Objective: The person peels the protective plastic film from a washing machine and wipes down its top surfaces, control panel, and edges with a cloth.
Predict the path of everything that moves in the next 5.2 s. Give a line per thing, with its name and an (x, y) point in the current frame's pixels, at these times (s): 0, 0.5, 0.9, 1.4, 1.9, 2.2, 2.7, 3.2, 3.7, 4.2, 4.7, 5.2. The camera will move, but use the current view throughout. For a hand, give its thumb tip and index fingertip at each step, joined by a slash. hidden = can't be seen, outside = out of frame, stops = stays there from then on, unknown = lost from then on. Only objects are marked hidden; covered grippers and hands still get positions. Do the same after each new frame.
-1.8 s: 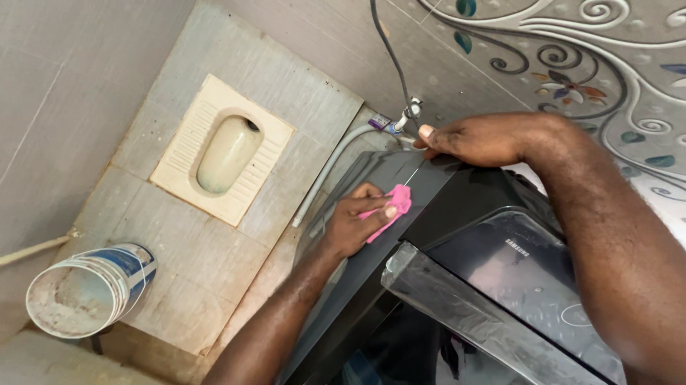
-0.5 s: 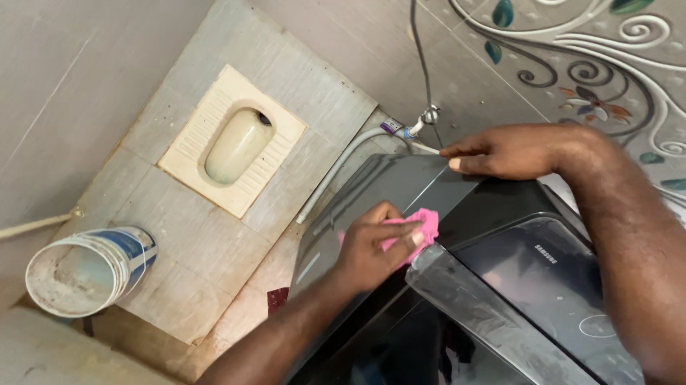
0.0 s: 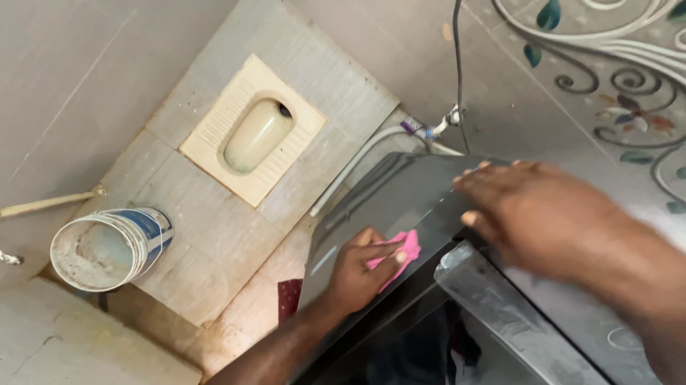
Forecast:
pink cloth: (401, 252) (402, 223) (408, 234) (388, 250) (399, 245) (422, 239) (411, 236) (388, 265) (358, 310) (372, 271) (364, 255) (358, 256)
left hand: (399, 261)/(401, 244) (404, 224)/(405, 212) (405, 241)/(409, 227) (388, 258)/(397, 247) (401, 253)/(405, 238) (420, 250)/(429, 227) (412, 241)/(416, 228) (384, 279)/(389, 265) (352, 327)/(360, 309) (367, 287)/(374, 270) (359, 266)/(367, 248) (354, 266)/(359, 253)
right hand: (467, 224)/(455, 182) (458, 225)/(456, 212) (457, 225)/(450, 216) (465, 227)/(452, 217) (455, 227)/(444, 214) (457, 224)/(443, 209) (447, 224)/(439, 209) (436, 234)/(431, 216) (435, 231)/(431, 210) (424, 242)/(419, 229) (421, 251)/(411, 234) (427, 250)/(420, 235)

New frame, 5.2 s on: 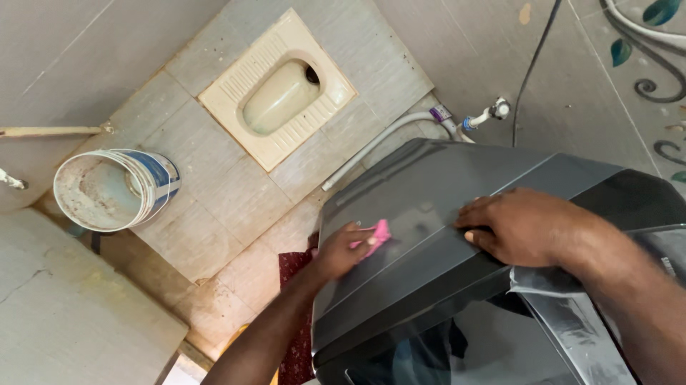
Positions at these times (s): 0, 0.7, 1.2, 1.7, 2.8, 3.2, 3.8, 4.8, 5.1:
pink cloth: (376, 235) (380, 231) (352, 232) (377, 222) (415, 207) (413, 199) (424, 193) (435, 179) (452, 183)
left hand: (371, 245)/(377, 233) (379, 242)/(385, 226) (348, 240)/(353, 225) (379, 228)/(378, 203) (411, 219)/(420, 204) (413, 205)/(413, 194) (422, 197)/(425, 189) (435, 187)/(435, 178) (449, 188)/(454, 176)
right hand: (468, 238)/(457, 223) (412, 255)/(411, 234) (410, 255)/(412, 234) (418, 245)/(415, 233) (426, 247)/(430, 242) (431, 252)/(432, 247) (430, 240)/(436, 239) (430, 234)/(434, 235) (478, 217)/(489, 221)

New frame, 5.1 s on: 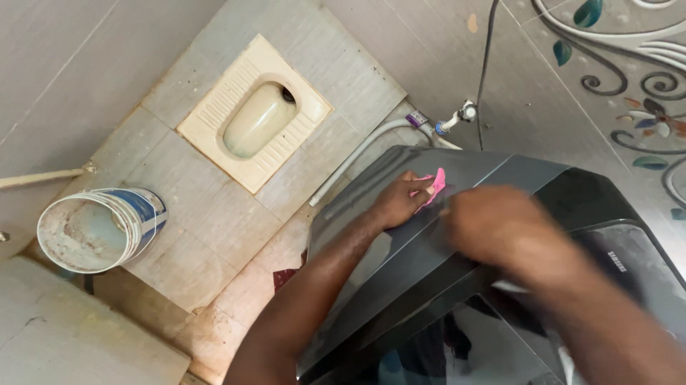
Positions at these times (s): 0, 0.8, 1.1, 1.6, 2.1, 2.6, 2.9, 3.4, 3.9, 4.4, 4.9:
pink cloth: (433, 186) (480, 165) (451, 176) (435, 192) (421, 214) (421, 247) (338, 262) (365, 197) (515, 135) (352, 195) (317, 218)
left hand: (431, 192)/(435, 180) (469, 175)/(475, 158) (448, 187)/(456, 173) (434, 203)/(441, 189) (419, 225)/(426, 209) (414, 264)/(425, 244) (335, 272)/(337, 256) (364, 198)/(368, 196) (497, 139)/(507, 123) (355, 202)/(350, 210) (326, 220)/(323, 223)
right hand: (455, 220)/(467, 222) (504, 194)/(490, 195) (505, 191)/(494, 194) (510, 178)/(505, 180) (512, 180)/(502, 180) (509, 177)/(501, 177) (509, 174)/(501, 171) (513, 173)/(499, 169) (506, 177)/(506, 179) (501, 179)/(491, 184) (499, 181)/(487, 178)

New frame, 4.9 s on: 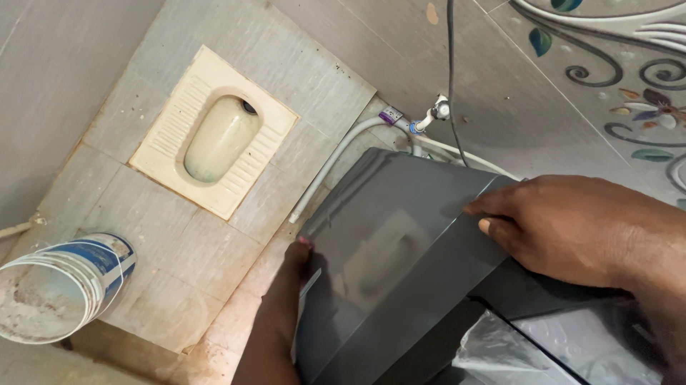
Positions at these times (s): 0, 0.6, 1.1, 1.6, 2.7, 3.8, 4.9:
pink cloth: (304, 242) (428, 169) (548, 248) outside (669, 265) (628, 256) (665, 238)
left hand: (313, 243)/(311, 245) (420, 175)/(429, 157) (547, 279)/(560, 230) outside (535, 318)/(493, 269) outside/(661, 261) outside/(654, 252)
right hand: (489, 228)/(476, 217) (486, 217)/(472, 215) outside/(679, 139) outside outside/(679, 278) (658, 285)/(627, 251) (674, 262)/(664, 227)

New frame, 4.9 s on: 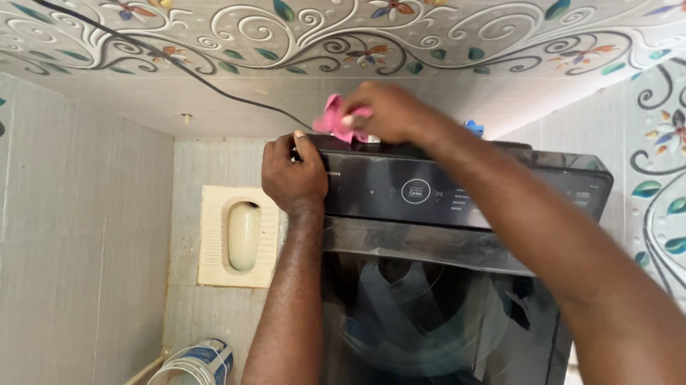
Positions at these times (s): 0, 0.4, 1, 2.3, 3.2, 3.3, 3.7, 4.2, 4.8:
pink cloth: (340, 120) (407, 132) (306, 128) (363, 125) (436, 112) (436, 111) (411, 84) (433, 87) (441, 112)
left hand: (299, 131)/(299, 136) (300, 131)/(299, 135) (286, 130)/(293, 140) (286, 132)/(289, 139) (302, 111)/(293, 116) (371, 93)/(350, 87) (408, 105)/(392, 110) (396, 101)/(386, 113) (393, 96)/(385, 108)
right hand: (347, 127)/(344, 114) (401, 130)/(409, 137) (314, 128)/(315, 137) (387, 129)/(383, 134) (456, 116)/(446, 105) (454, 116)/(443, 105) (425, 91)/(410, 82) (445, 88)/(442, 83) (448, 115)/(458, 124)

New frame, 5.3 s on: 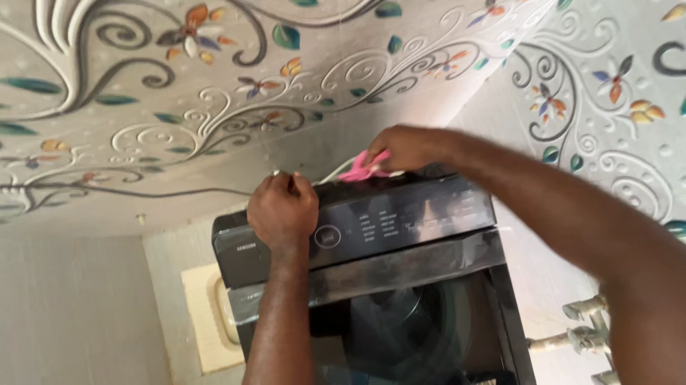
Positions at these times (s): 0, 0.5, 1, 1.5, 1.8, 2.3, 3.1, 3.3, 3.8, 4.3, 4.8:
pink cloth: (364, 168) (435, 147) (403, 124) (446, 143) (424, 105) (439, 150) (435, 137) (438, 168) (432, 171) (444, 193) (420, 154)
left hand: (297, 176)/(293, 191) (294, 168)/(292, 185) (404, 125)/(386, 138) (391, 123)/(373, 142) (383, 124)/(367, 139) (380, 128)/(366, 140) (382, 131)/(367, 145) (391, 136)/(375, 154) (443, 147)/(422, 148) (434, 145)/(416, 150) (431, 142)/(414, 147)
right hand: (383, 172)/(367, 167) (444, 151)/(438, 143) (410, 121)/(407, 122) (452, 155)/(447, 151) (433, 121)/(429, 112) (447, 161)/(442, 155) (440, 142)/(437, 138) (444, 172)/(438, 172) (438, 176)/(437, 172) (446, 187)/(446, 180) (423, 157)/(421, 156)

